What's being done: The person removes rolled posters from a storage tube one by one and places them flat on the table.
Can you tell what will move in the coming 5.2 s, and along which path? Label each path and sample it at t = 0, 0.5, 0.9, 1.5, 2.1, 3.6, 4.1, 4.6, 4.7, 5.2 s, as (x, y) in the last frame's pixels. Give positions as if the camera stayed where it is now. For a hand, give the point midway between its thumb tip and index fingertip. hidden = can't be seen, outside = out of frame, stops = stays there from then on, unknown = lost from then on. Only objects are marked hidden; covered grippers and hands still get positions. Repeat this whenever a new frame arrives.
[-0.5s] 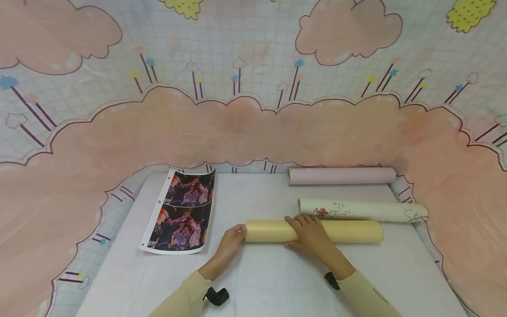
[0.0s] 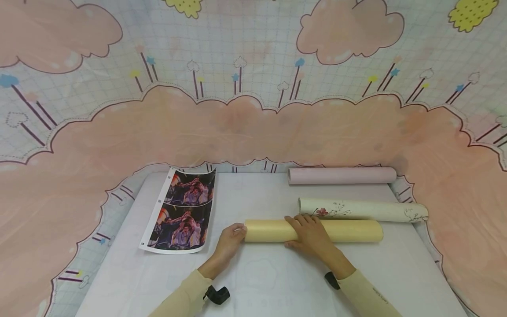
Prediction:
yellow poster tube: (314, 231) (314, 231) (314, 232) (317, 231) (320, 230) (333, 228) (340, 229) (345, 229) (347, 229) (351, 232)
World Champions poster: hidden (242, 231) (240, 233) (238, 229) (236, 226) (228, 216) (227, 215) (224, 213) (223, 213) (215, 209)
left hand: (242, 227) (238, 228) (238, 233) (229, 228) (221, 226) (192, 212) (183, 210) (171, 209) (168, 208) (156, 208)
right hand: (280, 231) (280, 231) (282, 233) (287, 230) (290, 229) (302, 225) (308, 226) (313, 226) (314, 225) (318, 228)

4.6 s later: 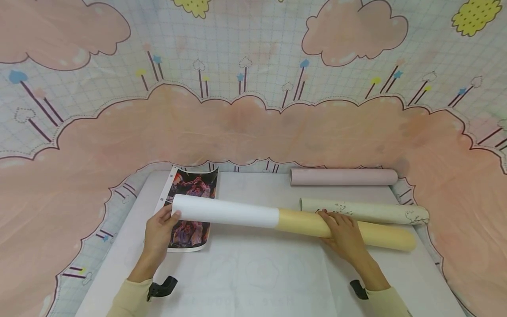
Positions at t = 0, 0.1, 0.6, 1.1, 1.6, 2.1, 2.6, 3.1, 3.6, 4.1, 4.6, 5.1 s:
yellow poster tube: (347, 230) (348, 230) (353, 232) (364, 232) (370, 229) (367, 219) (364, 212) stops
World Champions poster: (227, 212) (226, 212) (217, 208) (217, 208) (218, 207) (216, 209) (217, 211) (221, 212) (233, 211) (254, 202) (268, 203) (263, 203)
cream floral poster tube: (364, 211) (364, 211) (364, 211) (364, 211) (364, 209) (359, 199) (356, 192) stops
left hand: (174, 207) (171, 206) (159, 206) (160, 206) (161, 206) (158, 207) (159, 208) (163, 209) (175, 207) (196, 199) (210, 198) (202, 196)
right hand: (314, 226) (315, 226) (320, 228) (332, 231) (341, 228) (337, 219) (335, 210) (334, 208) (323, 212) (286, 221) (283, 215) (284, 214)

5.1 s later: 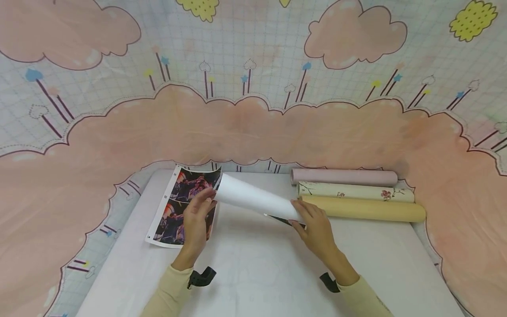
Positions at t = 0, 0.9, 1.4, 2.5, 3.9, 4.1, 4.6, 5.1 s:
World Champions poster: (265, 201) (267, 196) (268, 201) (269, 204) (268, 218) (268, 218) (269, 215) (248, 191)
left hand: (205, 193) (244, 207) (244, 209) (232, 210) (230, 213) (229, 211) (229, 209) (214, 199)
right hand: (285, 212) (281, 211) (283, 213) (292, 209) (301, 206) (303, 205) (305, 202) (295, 211)

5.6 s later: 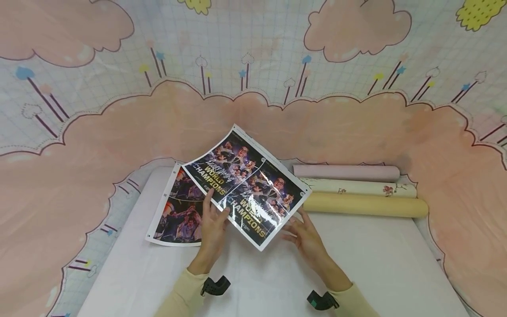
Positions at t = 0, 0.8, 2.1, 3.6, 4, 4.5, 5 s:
World Champions poster: (247, 185) (263, 191) (266, 214) (292, 229) (306, 236) (321, 240) (341, 241)
left hand: (215, 198) (210, 199) (208, 207) (235, 224) (249, 229) (266, 233) (285, 236)
right hand: (286, 210) (308, 204) (314, 212) (330, 227) (342, 232) (355, 237) (372, 239)

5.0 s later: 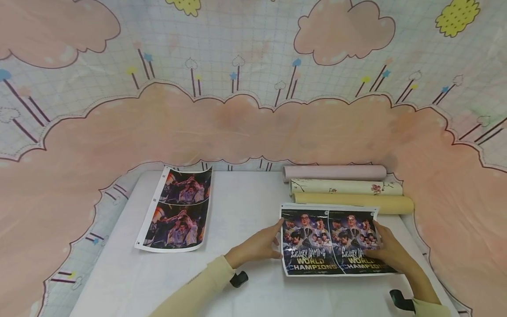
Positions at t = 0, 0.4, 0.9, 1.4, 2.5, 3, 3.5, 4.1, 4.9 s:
World Champions poster: (333, 240) (344, 241) (353, 242) (353, 238) stops
left hand: (278, 237) (291, 238) (304, 238) (301, 234) (265, 214) (265, 195) (265, 182) (275, 175) (283, 174)
right hand: (362, 237) (373, 234) (379, 233) (381, 229) (342, 195) (329, 182) (322, 174) (310, 171) (305, 175)

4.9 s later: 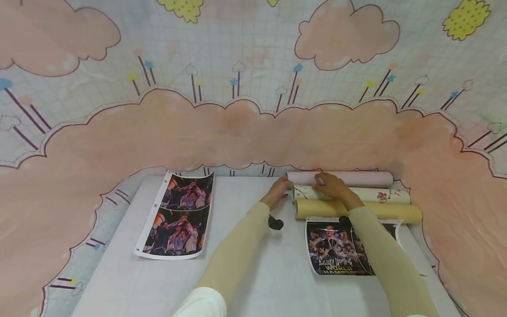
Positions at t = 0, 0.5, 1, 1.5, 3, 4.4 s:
pink poster tube: (341, 179) (343, 175) (349, 172) (352, 172) (339, 194) (315, 216)
left hand: (285, 179) (289, 166) (298, 160) (296, 162) (265, 196) (231, 225)
right hand: (308, 181) (310, 172) (328, 170) (330, 169) (310, 193) (281, 217)

